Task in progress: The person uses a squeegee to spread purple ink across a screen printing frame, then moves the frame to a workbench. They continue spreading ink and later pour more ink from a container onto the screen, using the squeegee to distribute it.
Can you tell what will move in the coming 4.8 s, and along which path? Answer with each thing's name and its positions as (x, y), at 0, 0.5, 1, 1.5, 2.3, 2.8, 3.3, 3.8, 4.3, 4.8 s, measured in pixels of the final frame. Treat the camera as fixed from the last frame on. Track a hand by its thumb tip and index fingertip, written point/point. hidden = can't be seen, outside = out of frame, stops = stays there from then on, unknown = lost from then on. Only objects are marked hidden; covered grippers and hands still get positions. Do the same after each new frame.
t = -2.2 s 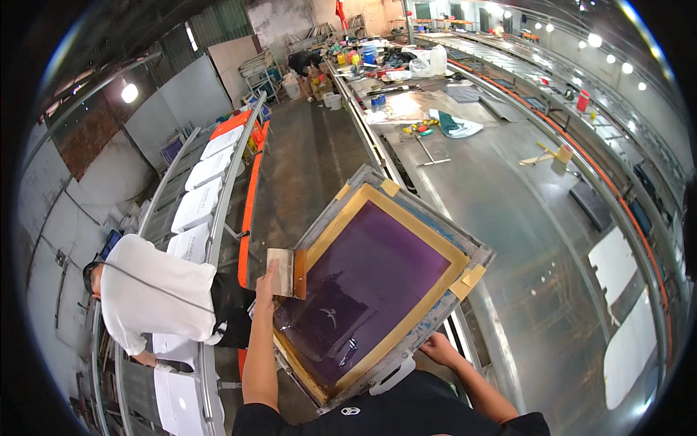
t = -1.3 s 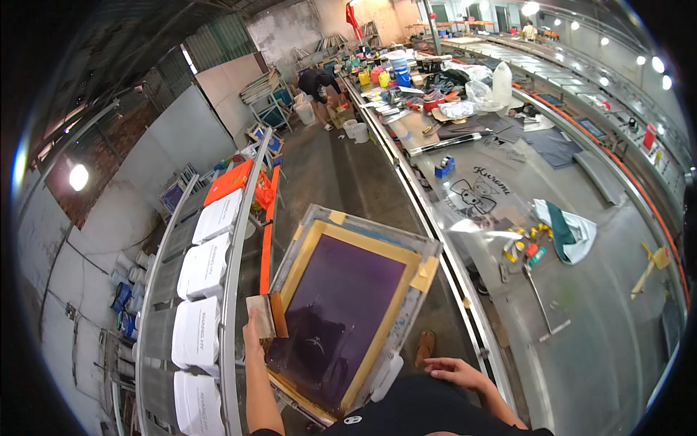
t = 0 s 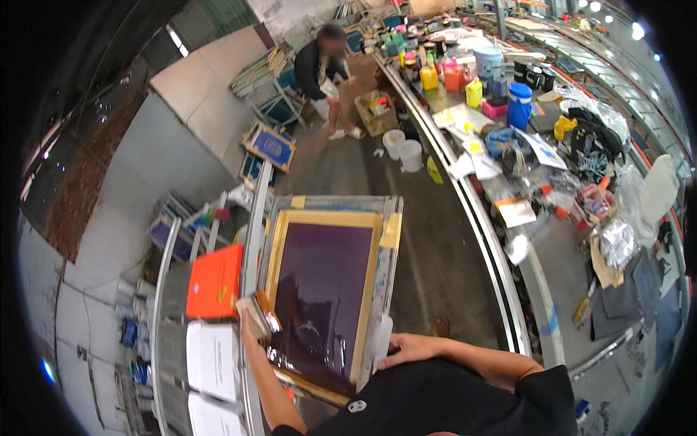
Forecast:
purple screen printing frame: (321, 296) (307, 191) (294, 95) (283, 77) (320, 52) (322, 49) (322, 46) (323, 47) (328, 46) (355, 39)
wooden squeegee with orange blade: (259, 315) (257, 219) (251, 126) (247, 108) (292, 57) (297, 52) (309, 48) (305, 54) (309, 57) (340, 42)
left hand: (243, 311)/(252, 309) (243, 210)/(246, 217) (246, 117)/(250, 124) (240, 103)/(243, 105) (285, 57)/(293, 58) (293, 51)/(299, 53) (305, 45)/(312, 49) (301, 52)/(305, 54) (305, 53)/(307, 57) (337, 39)/(338, 42)
right hand: (380, 365)/(372, 359) (347, 225)/(341, 224) (311, 104)/(316, 96) (311, 69)/(310, 72) (356, 58)/(363, 60) (336, 66)/(346, 67) (322, 60)/(332, 60) (331, 51)/(338, 50) (334, 44)/(336, 45) (359, 41)/(363, 44)

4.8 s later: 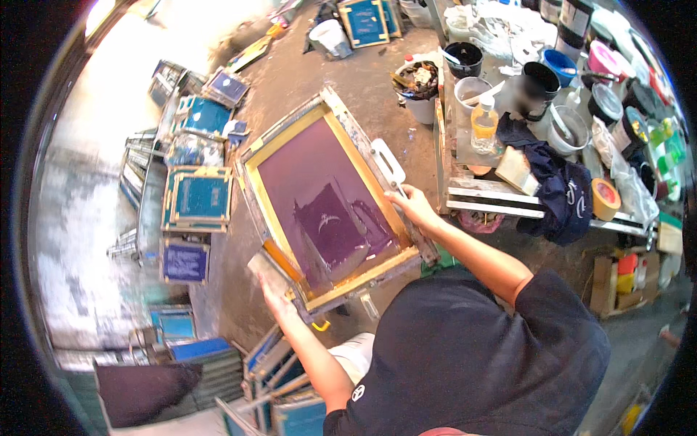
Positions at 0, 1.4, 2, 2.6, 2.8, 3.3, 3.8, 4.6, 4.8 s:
purple screen printing frame: (325, 202) (402, 119) (398, 113) (401, 115) (397, 114) stops
wooden squeegee with orange blade: (276, 268) (365, 111) (354, 148) (379, 116) (397, 105) (398, 118) (365, 151) (389, 96) (369, 114)
left hand: (258, 276)/(263, 268) (358, 102)/(364, 114) (345, 152)/(355, 144) (372, 123)/(377, 115) (387, 107)/(396, 100) (389, 117)/(398, 116) (353, 153)/(364, 148) (378, 99)/(387, 93) (358, 115)/(365, 110)
right hand: (387, 196)/(391, 193) (429, 154)/(435, 166) (428, 146)/(428, 158) (427, 149)/(430, 162) (423, 150)/(426, 160) (421, 150)/(424, 161) (423, 150)/(419, 160) (425, 153)/(425, 166) (424, 151)/(425, 163)

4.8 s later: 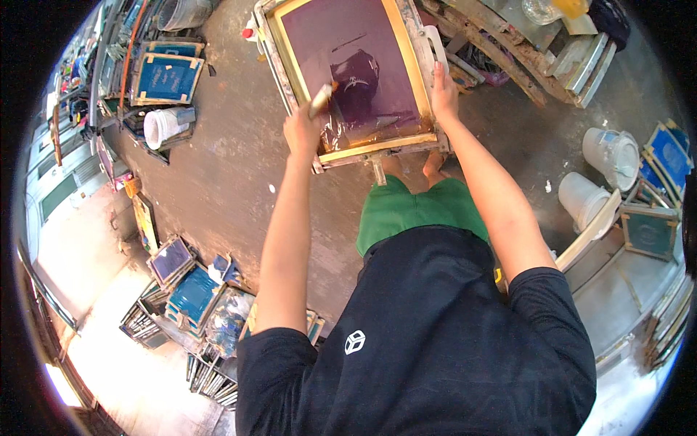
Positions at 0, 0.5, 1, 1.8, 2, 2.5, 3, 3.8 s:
wooden squeegee with orange blade: (320, 100) (367, 145) (308, 78) (359, 122) (369, 114) (375, 161) (310, 125) (338, 119)
left hand: (314, 117)/(310, 103) (360, 165)/(365, 143) (313, 89)/(303, 80) (349, 138)/(355, 118) (360, 133)/(365, 112) (365, 177)/(372, 156) (317, 135)/(307, 138) (344, 131)/(334, 130)
right hand: (437, 63)/(432, 72) (431, 61)/(428, 70) (433, 63)/(430, 77) (433, 64)/(431, 72) (432, 63)/(432, 74) (429, 59)/(429, 67) (432, 102)/(448, 89) unknown

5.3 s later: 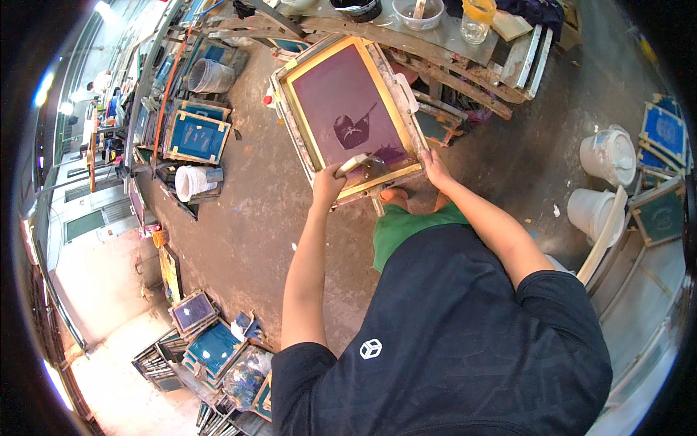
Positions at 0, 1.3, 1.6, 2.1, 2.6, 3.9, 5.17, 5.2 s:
wooden squeegee with orange blade: (355, 166) (371, 158) (388, 166) (400, 160) (380, 159) (349, 192) (373, 169) (394, 165)
left hand: (343, 179)/(345, 166) (374, 174)/(367, 163) (375, 169)/(386, 160) (387, 166)/(398, 156) (368, 162)/(375, 154) (357, 205)/(352, 201) (366, 179)/(366, 164) (376, 174)/(377, 160)
right hand: (421, 149)/(427, 145) (423, 149)/(427, 147) (424, 149)/(428, 148) (424, 151)/(426, 150) (422, 152)/(429, 147) (486, 209)/(491, 210) (447, 182)/(452, 157) (425, 177)/(431, 140)

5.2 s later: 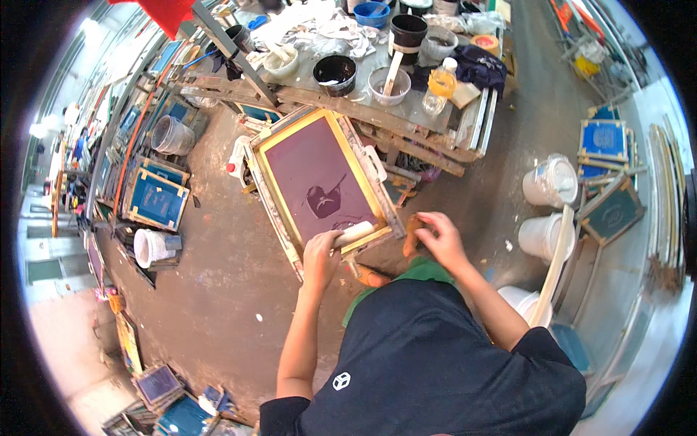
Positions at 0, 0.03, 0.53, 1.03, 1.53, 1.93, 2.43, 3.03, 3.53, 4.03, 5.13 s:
wooden squeegee with orange blade: (351, 233) (370, 229) (472, 176) (459, 182) (350, 186) (289, 236) (326, 231) (354, 225) (345, 214) (350, 207) (339, 184)
clear plastic ink cup with stir stick: (389, 85) (389, 85) (389, 85) (378, 126) (335, 245) (340, 276) (278, 306) (293, 281) (302, 277) (313, 263) (284, 234)
left hand: (344, 243)/(344, 229) (354, 238)/(355, 225) (394, 119)/(354, 106) (377, 149)/(357, 135) (346, 257)/(319, 236) (349, 287)/(331, 260) (299, 310)/(278, 301) (315, 286)/(293, 275) (321, 285)/(303, 276) (332, 272)/(306, 262) (305, 230)/(280, 216)
right hand: (416, 239)/(418, 216) (398, 236)/(401, 203) (479, 176)/(487, 152) (460, 186)/(461, 186) (362, 208)/(366, 197) (313, 250)/(297, 244) (332, 226)/(321, 226) (361, 217)/(350, 222) (343, 212)/(332, 204) (348, 200)/(341, 196) (364, 205)/(359, 183)

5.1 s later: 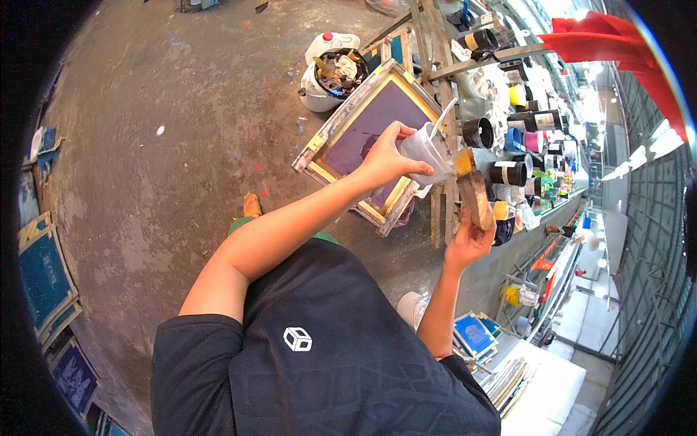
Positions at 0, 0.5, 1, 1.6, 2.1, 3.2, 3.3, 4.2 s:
wooden squeegee with orange blade: (473, 187) (463, 188) (456, 184) (463, 182) (455, 178) (435, 187) (434, 188) (450, 187)
clear plastic ink cup with stir stick: (426, 155) (417, 140) (414, 127) (409, 143) (412, 130) (407, 127) (406, 122) (428, 150)
left hand: (430, 171)/(414, 136) (420, 157)/(403, 114) (409, 154)/(385, 97) (405, 174)/(400, 118) (407, 161)/(405, 105) (397, 153)/(398, 105) (396, 147)/(393, 98) (420, 175)/(419, 126)
right hand: (464, 210)/(481, 203) (458, 204)/(470, 195) (456, 203)/(466, 192) (465, 205)/(481, 193) (460, 198)/(473, 188) (437, 200)/(418, 195) (438, 201)/(420, 195) (456, 196)/(448, 194)

